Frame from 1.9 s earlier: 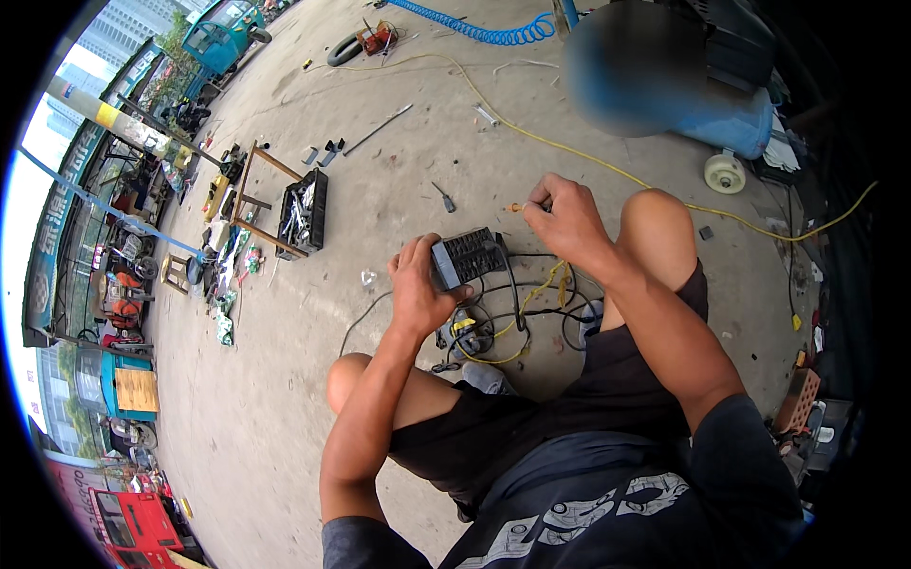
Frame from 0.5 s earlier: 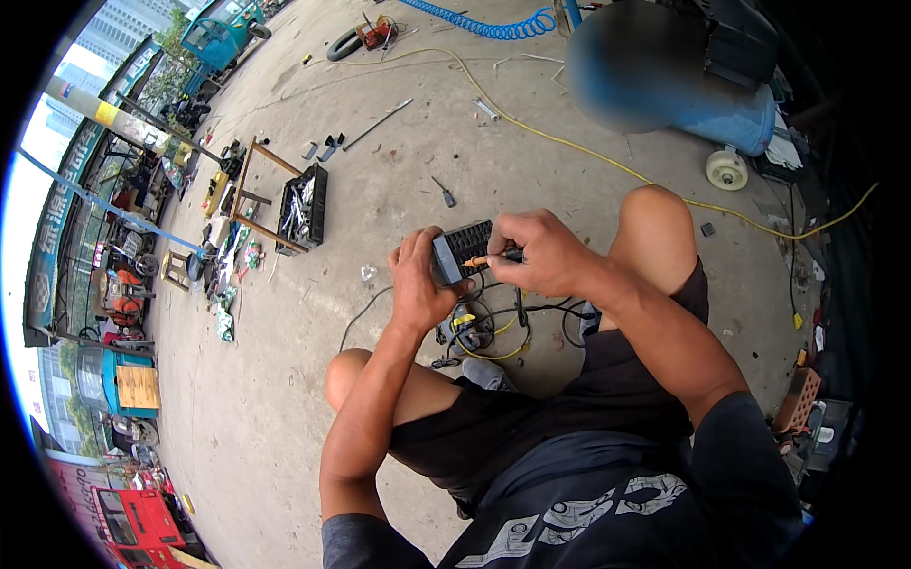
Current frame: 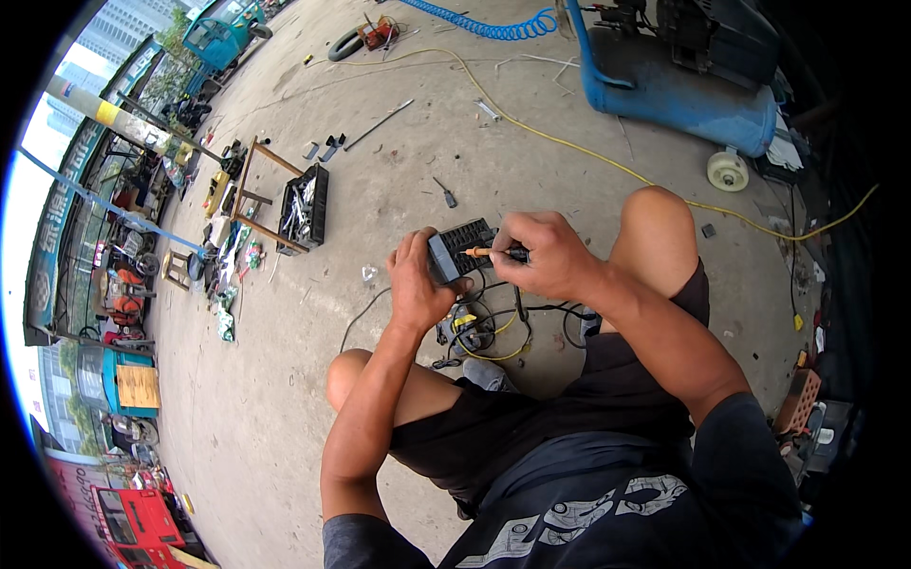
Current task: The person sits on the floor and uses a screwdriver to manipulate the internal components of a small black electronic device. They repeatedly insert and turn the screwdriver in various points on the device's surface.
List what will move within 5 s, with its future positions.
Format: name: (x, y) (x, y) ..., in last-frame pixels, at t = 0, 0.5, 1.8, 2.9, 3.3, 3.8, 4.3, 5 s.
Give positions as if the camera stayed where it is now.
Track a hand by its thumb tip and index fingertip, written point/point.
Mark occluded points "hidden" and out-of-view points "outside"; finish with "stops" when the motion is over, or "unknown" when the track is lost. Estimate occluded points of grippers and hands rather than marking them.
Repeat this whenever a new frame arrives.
screwdriver-like tool with orange shaft and black handle: (495, 253) (487, 265) (538, 209) (523, 222) (535, 204) (546, 189) (513, 245) (507, 259)
right hand: (498, 257)/(506, 247) (486, 270)/(500, 263) (531, 205)/(543, 202) (521, 223)/(531, 219) (535, 201)/(548, 200) (548, 189)/(556, 192) (515, 245)/(521, 236) (510, 258)/(517, 252)

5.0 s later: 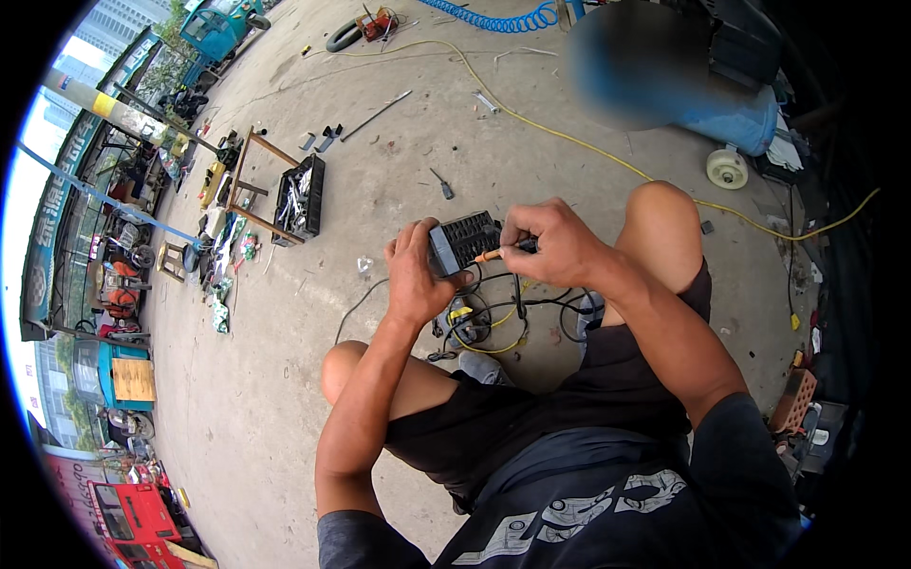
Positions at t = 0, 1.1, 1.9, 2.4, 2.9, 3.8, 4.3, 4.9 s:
screwdriver-like tool with orange shaft and black handle: (505, 250) (501, 258) (501, 247) (542, 194) (536, 217) (557, 188) (563, 189) (523, 238)
right hand: (508, 250)/(515, 243) (503, 262)/(513, 253) (504, 254)/(519, 251) (540, 200)/(550, 197) (534, 216)/(543, 211) (562, 188)/(568, 190) (562, 192)/(570, 193) (527, 239)/(535, 234)

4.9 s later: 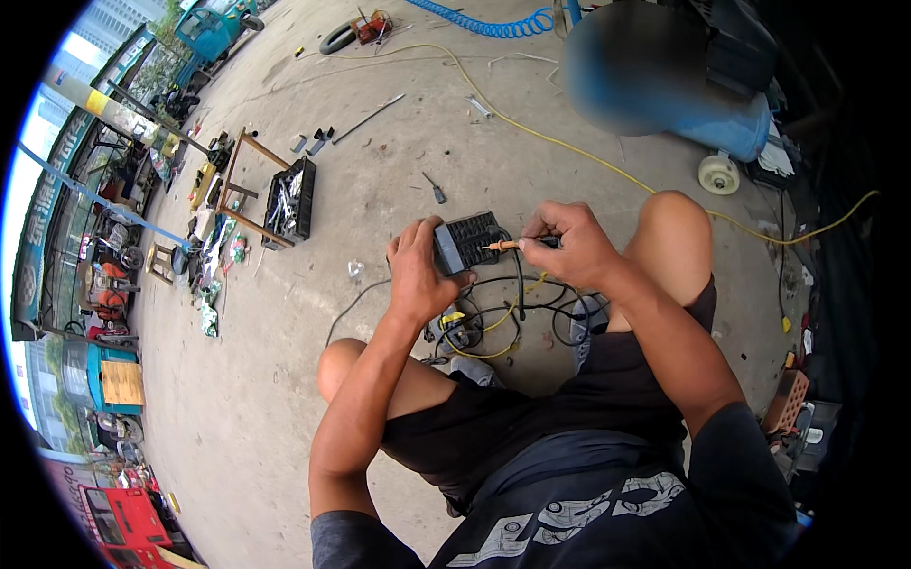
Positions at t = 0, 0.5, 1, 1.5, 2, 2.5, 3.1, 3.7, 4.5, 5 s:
screwdriver-like tool with orange shaft and black handle: (520, 243) (511, 250) (509, 252) (505, 250) (504, 256) (514, 241) (560, 196) (556, 202) (523, 246) (515, 252)
right hand: (524, 244)/(531, 239) (512, 251)/(519, 243) (509, 255)/(516, 246) (509, 257)/(520, 252) (505, 261)/(515, 255) (514, 247)/(527, 242) (555, 202)/(565, 201) (552, 203)/(559, 205) (524, 247)/(530, 242) (516, 255)/(523, 247)

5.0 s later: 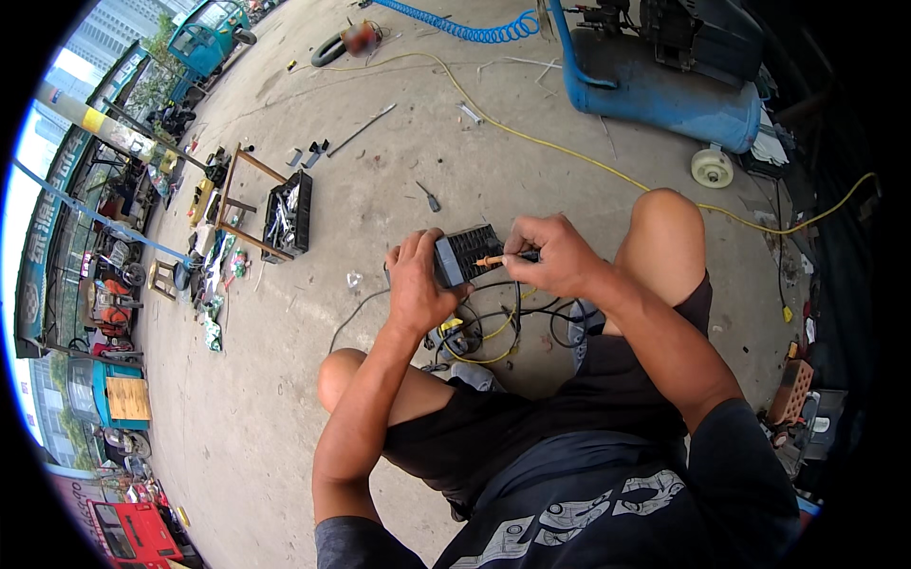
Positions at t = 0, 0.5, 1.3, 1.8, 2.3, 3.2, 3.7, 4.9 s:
screwdriver-like tool with orange shaft and black handle: (507, 257) (509, 248) (534, 216) (509, 259) (504, 264) (500, 271) (508, 255) (510, 252)
right hand: (507, 261)/(514, 252) (512, 250)/(523, 245) (534, 218)/(543, 216) (510, 262)/(518, 254) (504, 267)/(513, 259) (503, 277)/(514, 269) (509, 260)/(523, 257) (512, 253)/(519, 245)

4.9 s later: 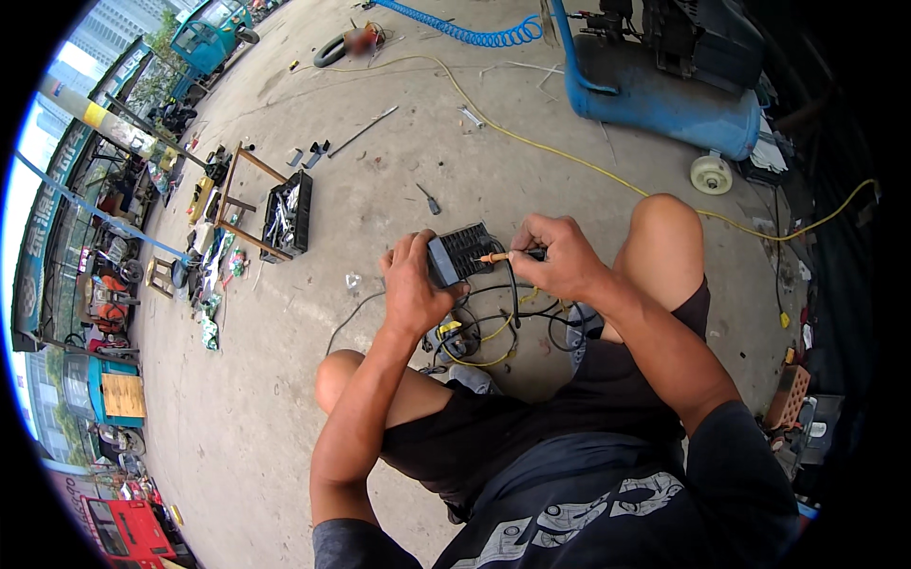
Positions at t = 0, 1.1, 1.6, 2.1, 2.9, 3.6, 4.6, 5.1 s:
screwdriver-like tool with orange shaft and black handle: (511, 255) (508, 260) (504, 262) (509, 265) (545, 209) (550, 207) (515, 261) (508, 261)
right hand: (513, 256)/(520, 249) (508, 262)/(517, 253) (506, 265)/(518, 259) (510, 265)/(520, 256) (541, 212)/(553, 214) (545, 209)/(556, 211) (516, 263)/(521, 255) (509, 266)/(518, 256)

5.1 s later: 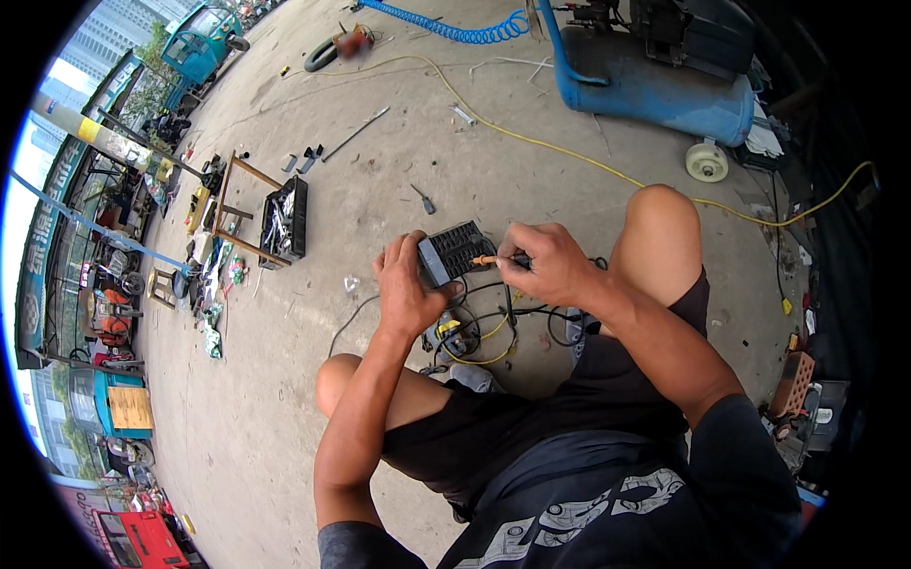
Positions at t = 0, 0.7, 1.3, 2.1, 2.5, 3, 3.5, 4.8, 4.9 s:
screwdriver-like tool with orange shaft and black handle: (501, 259) (500, 261) (537, 200) (536, 211) (512, 239) (505, 252) (499, 257) (505, 242) (514, 232)
right hand: (502, 264)/(510, 253) (501, 267)/(509, 257) (531, 211)/(544, 206) (534, 211)/(544, 207) (514, 236)/(521, 230) (506, 254)/(512, 244) (500, 259)/(508, 249) (507, 245)/(520, 244) (513, 236)/(526, 235)

